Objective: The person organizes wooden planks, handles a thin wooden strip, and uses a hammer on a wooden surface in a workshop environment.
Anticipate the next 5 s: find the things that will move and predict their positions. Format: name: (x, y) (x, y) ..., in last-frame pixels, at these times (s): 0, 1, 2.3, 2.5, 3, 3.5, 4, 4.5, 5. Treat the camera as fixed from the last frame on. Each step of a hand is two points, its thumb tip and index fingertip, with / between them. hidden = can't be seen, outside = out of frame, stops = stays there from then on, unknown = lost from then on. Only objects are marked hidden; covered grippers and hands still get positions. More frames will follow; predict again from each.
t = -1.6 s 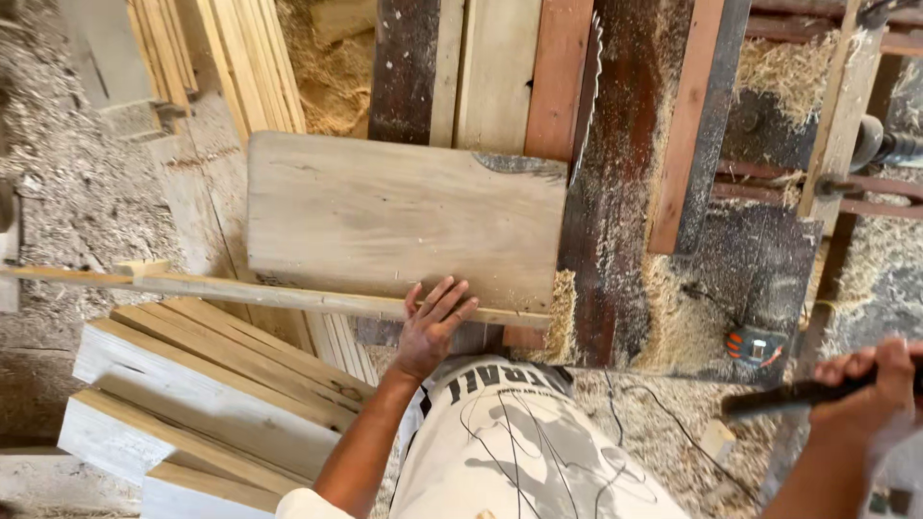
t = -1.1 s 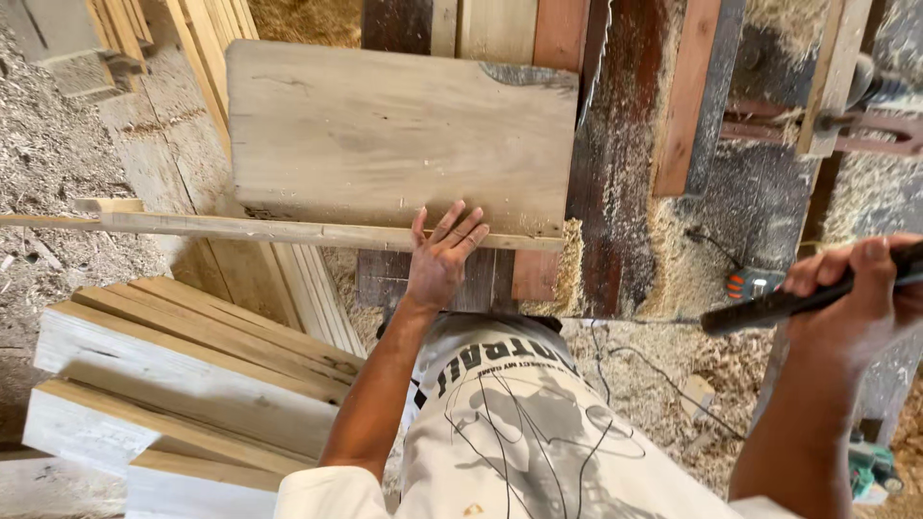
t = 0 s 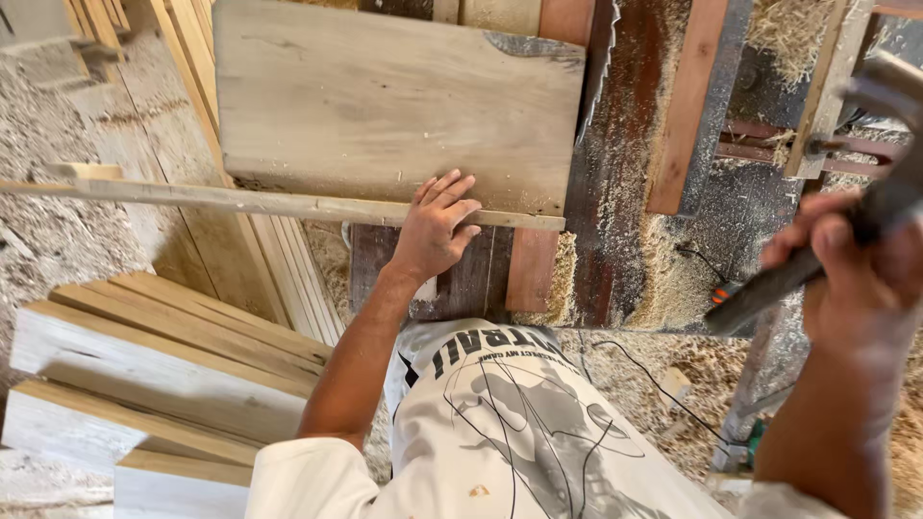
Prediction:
black claw hammer: (851, 223) outside outside outside outside outside (525, 28) (529, 45) (529, 49)
wide wooden sled board with long fence strip: (397, 112) (363, 95) stops
left hand: (474, 232)/(476, 211) (460, 194)/(458, 191) (564, 150)/(559, 89) (565, 152)/(559, 91) (563, 154)/(560, 94) (564, 154)/(558, 97) (429, 41)/(441, 42) (430, 50)/(453, 48) (455, 46)/(453, 47)
right hand: (823, 226)/(824, 228) outside outside outside outside outside (526, 62)/(541, 37) (523, 74)/(540, 51) (522, 78)/(539, 58)

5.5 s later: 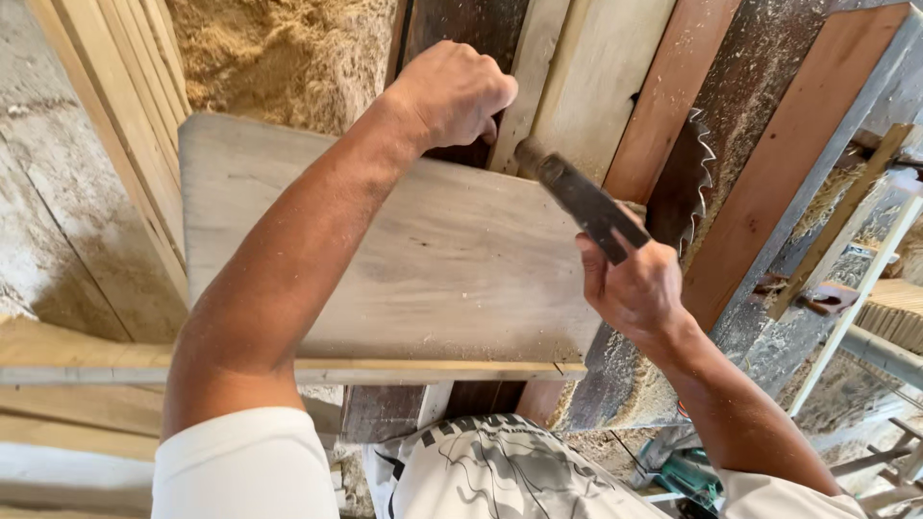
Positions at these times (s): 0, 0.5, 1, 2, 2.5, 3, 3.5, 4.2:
black claw hammer: (598, 213) (579, 212) (571, 204) outside outside outside outside outside
left hand: (492, 127)/(474, 108) (491, 118)/(478, 105) (497, 111)/(485, 107) (552, 34)/outside (556, 37)/outside (552, 36)/outside (539, 42)/outside (538, 44)/outside
right hand: (580, 238)/(590, 214) (586, 239)/(594, 205) (571, 218)/(590, 200) outside unknown

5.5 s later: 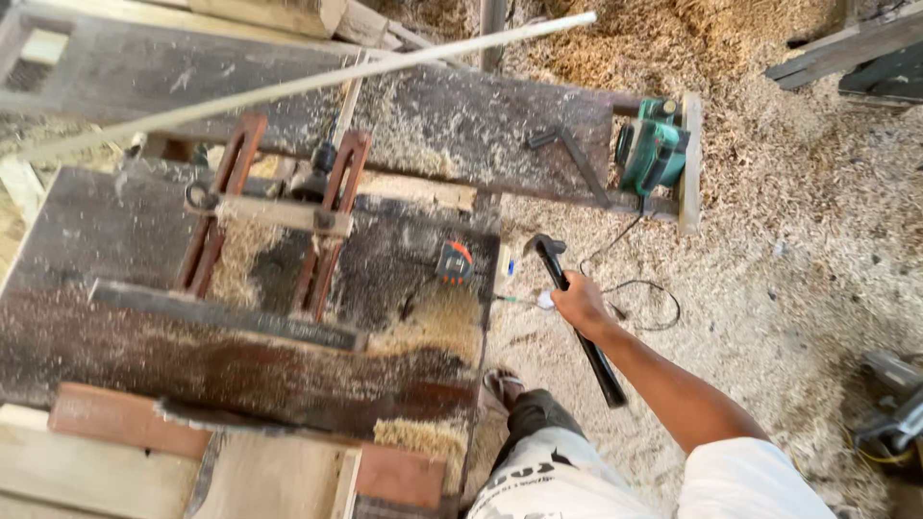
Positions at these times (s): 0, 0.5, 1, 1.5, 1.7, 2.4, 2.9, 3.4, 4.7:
black claw hammer: (565, 296) (499, 163) stops
wide wooden sled board with long fence strip: (274, 483) (274, 483) (274, 483) outside outside outside outside outside outside
right hand: (550, 290)/(557, 289) (507, 200)/(512, 170) (568, 285)/(564, 280) (401, 468)/(366, 466) (356, 481)/(329, 484) (403, 464)/(381, 488) (375, 471)/(360, 482) (389, 470)/(373, 491) (449, 482)/(429, 494)

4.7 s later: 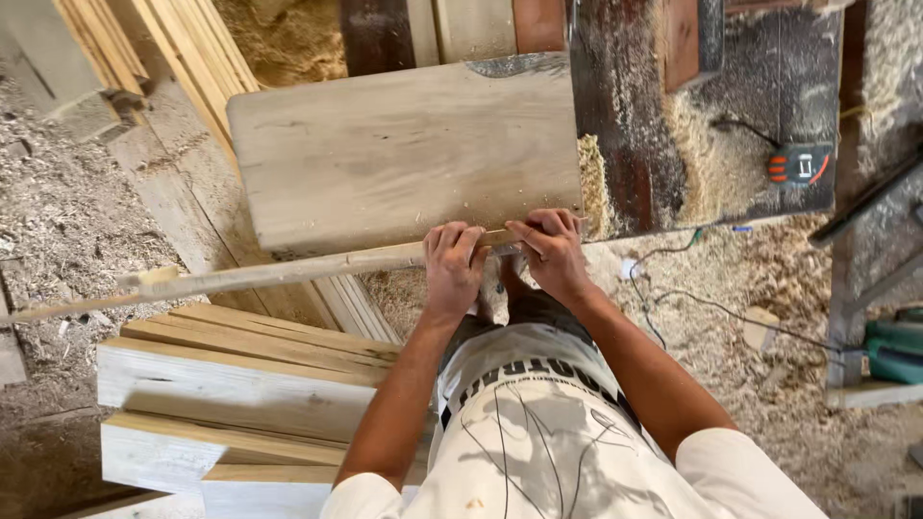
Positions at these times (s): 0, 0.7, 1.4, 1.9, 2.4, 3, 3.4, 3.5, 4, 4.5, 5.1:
wide wooden sled board with long fence strip: (407, 156) (407, 80) (420, 110) (415, 88) stops
pale wooden plank: (267, 495) (267, 495) (267, 495) (267, 495) outside outside outside outside outside (488, 379) (556, 233)
left hand: (485, 247)/(481, 228) (484, 170)/(481, 157) (428, 348)/(426, 358) outside/(500, 517) (449, 517)/(467, 481) outside/(528, 516) outside outside outside (373, 448)/(356, 447) (405, 259)/(343, 243)
right hand: (521, 239)/(510, 223) (516, 163)/(506, 143) (523, 172)/(512, 160) (515, 184)/(508, 176) (491, 417)/(485, 403) (487, 483)/(485, 456) (449, 517)/(449, 486) (455, 516)/(454, 482) outside/(424, 487) (574, 320)/(561, 297) (688, 230)/(646, 229)

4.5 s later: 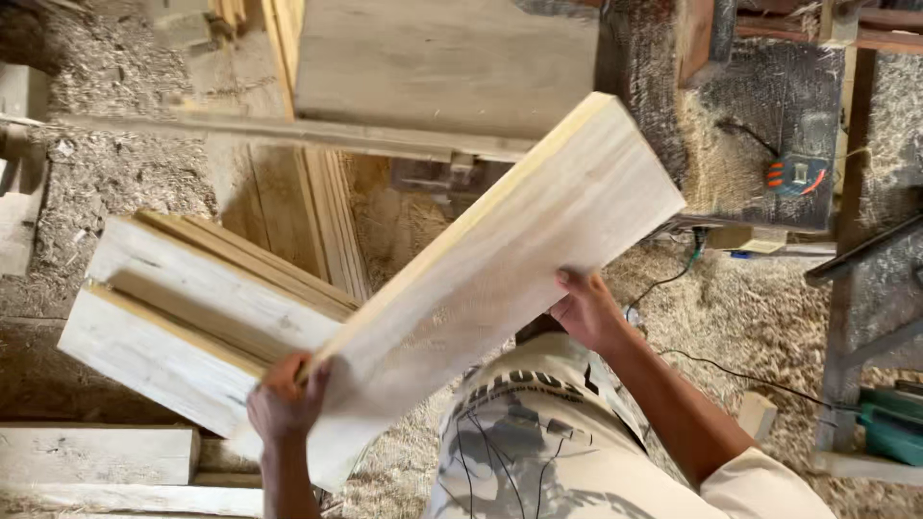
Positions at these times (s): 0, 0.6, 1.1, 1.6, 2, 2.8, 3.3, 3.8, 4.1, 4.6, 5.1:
pale wooden plank: (461, 296) (559, 116) (495, 44) (460, 78) (465, 90) (467, 102) (416, 78) (434, 88) (415, 86) stops
left hand: (329, 360)/(312, 367) (414, 147)/(364, 129) (414, 39)/(365, 37) (395, 53)/(355, 62) (390, 63)/(350, 80) (409, 60)/(380, 82) (228, 20)/(243, 32) (265, 66)/(275, 84) (244, 71)/(250, 76) (240, 72)/(247, 73) (234, 73)/(241, 73)
right hand: (559, 277)/(552, 262) (683, 196)/(644, 201) (706, 139)/(673, 137) (663, 144)/(637, 159) (661, 150)/(638, 168) (674, 148)/(642, 166) (725, 135)/(720, 148) (678, 117)/(686, 132) (658, 120)/(658, 139) (653, 116)/(652, 136) (662, 121)/(661, 137)

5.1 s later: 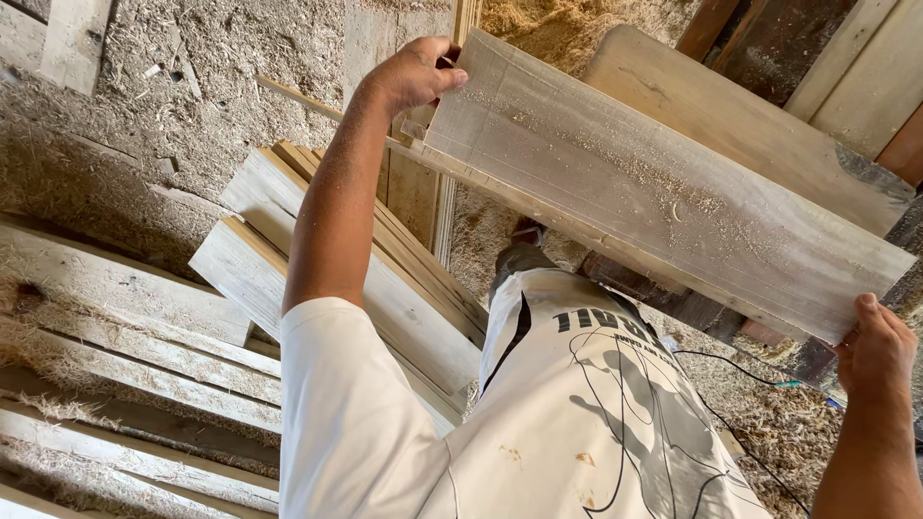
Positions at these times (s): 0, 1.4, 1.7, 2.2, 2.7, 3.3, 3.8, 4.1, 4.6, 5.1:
wide wooden sled board with long fence strip: (743, 133) (743, 133) (743, 133) (743, 133) (743, 133) (766, 114) (796, 74) (796, 72) (795, 72) (767, 109)
pale wooden plank: (663, 185) (658, 178) (630, 203) (651, 192) (664, 191) (690, 173) (717, 142) (718, 140) (709, 145) (683, 182)
left hand: (465, 75)/(465, 65) (682, 289)/(689, 276) (660, 303)/(701, 257) (640, 270)/(683, 228) (655, 245)/(681, 200) (656, 227)/(704, 179) (664, 191)/(719, 139) (663, 190)/(718, 138) (757, 127)/(777, 74) (760, 157)/(757, 128)
right hand: (874, 299)/(854, 301) (875, 301)/(864, 295) (832, 322)/(822, 310) (721, 342)/(735, 329) (669, 304)/(692, 285) (703, 235)/(724, 210) (705, 196)/(737, 172) (709, 195)/(739, 170) (727, 211)/(746, 183) (709, 253)/(725, 225)

